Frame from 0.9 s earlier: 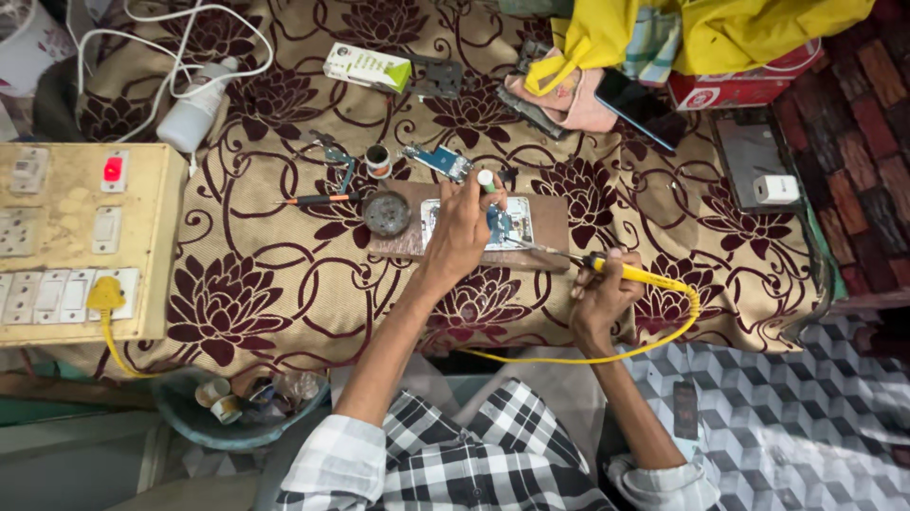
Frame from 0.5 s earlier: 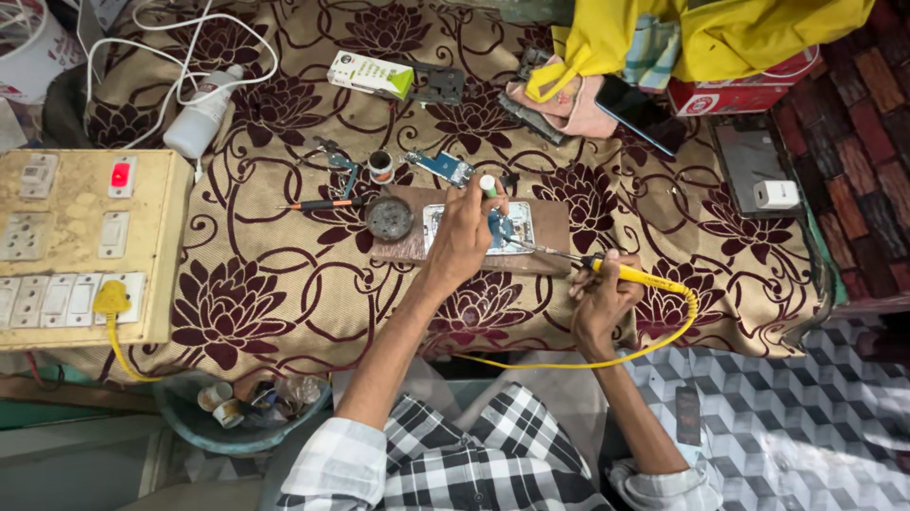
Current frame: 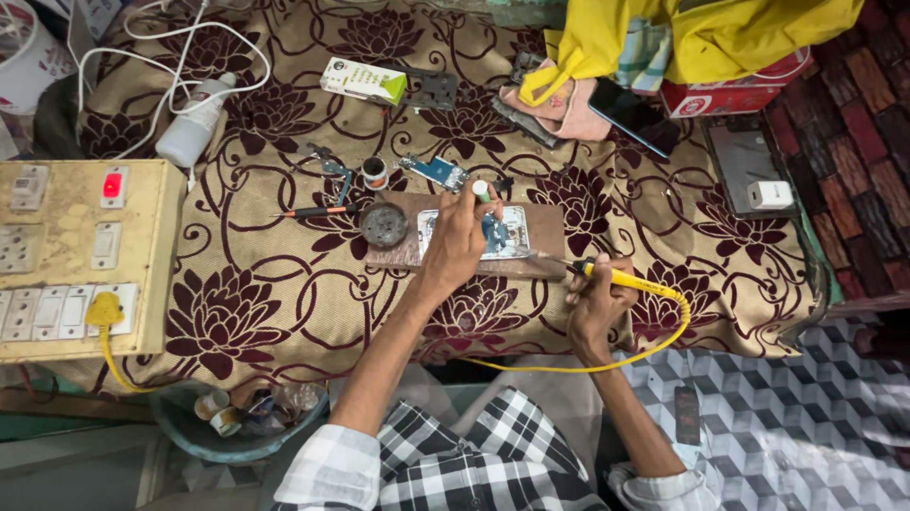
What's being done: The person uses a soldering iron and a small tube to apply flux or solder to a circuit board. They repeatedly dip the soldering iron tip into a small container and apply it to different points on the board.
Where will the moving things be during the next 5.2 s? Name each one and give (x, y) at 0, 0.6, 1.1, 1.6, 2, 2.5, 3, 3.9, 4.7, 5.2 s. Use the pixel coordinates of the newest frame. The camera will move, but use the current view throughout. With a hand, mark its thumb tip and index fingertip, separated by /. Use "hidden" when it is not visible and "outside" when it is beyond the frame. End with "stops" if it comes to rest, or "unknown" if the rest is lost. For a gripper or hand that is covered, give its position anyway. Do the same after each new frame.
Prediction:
green tool with white cap: (482, 194) (488, 199) (484, 196) (484, 196) (485, 194) (483, 195) (484, 196) (480, 194) (479, 190) (419, 210)
left hand: (481, 204)/(492, 193) (483, 205)/(498, 196) (480, 204)/(491, 188) (483, 203)/(496, 195) (486, 201)/(496, 199) (483, 201)/(496, 197) (479, 203)/(494, 195) (478, 203)/(493, 196) (479, 194)/(490, 185) (419, 211)/(430, 209)

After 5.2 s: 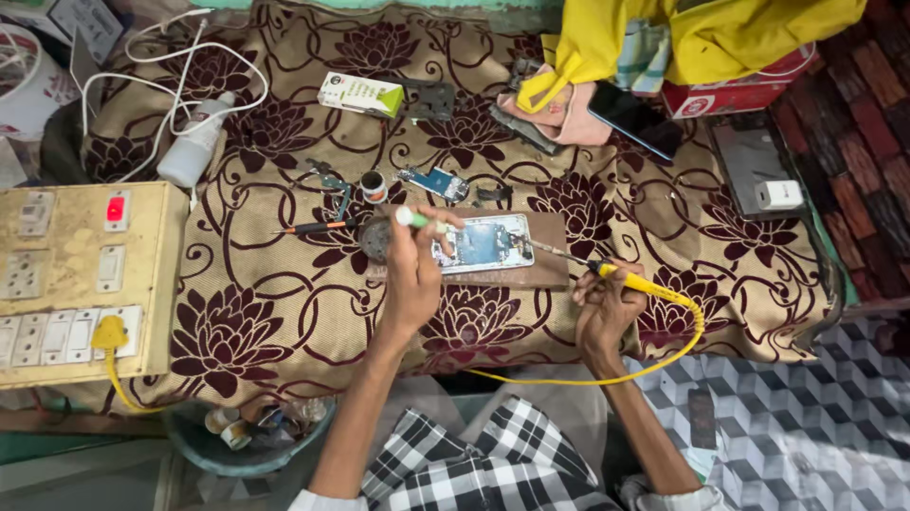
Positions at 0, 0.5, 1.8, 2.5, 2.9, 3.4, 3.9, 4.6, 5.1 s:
yellow soldering iron: (617, 275) (598, 267) (574, 274) (576, 278) (575, 276) (574, 241) (580, 238) (566, 225) (576, 250)
green tool with white cap: (422, 221) (400, 234) (416, 235) stops
left hand: (423, 223)/(433, 220) (399, 233)/(414, 232) (421, 229)/(430, 233) (417, 237)/(422, 236) (419, 235)/(421, 235) (421, 239)/(426, 234) stops
right hand: (623, 270)/(608, 268) (593, 261)/(587, 257) (574, 260)/(570, 261) (575, 264)/(570, 272) (572, 262)/(571, 271) (565, 224)/(566, 243) (572, 222)/(573, 245) (552, 203)/(561, 230) (564, 231)/(568, 251)

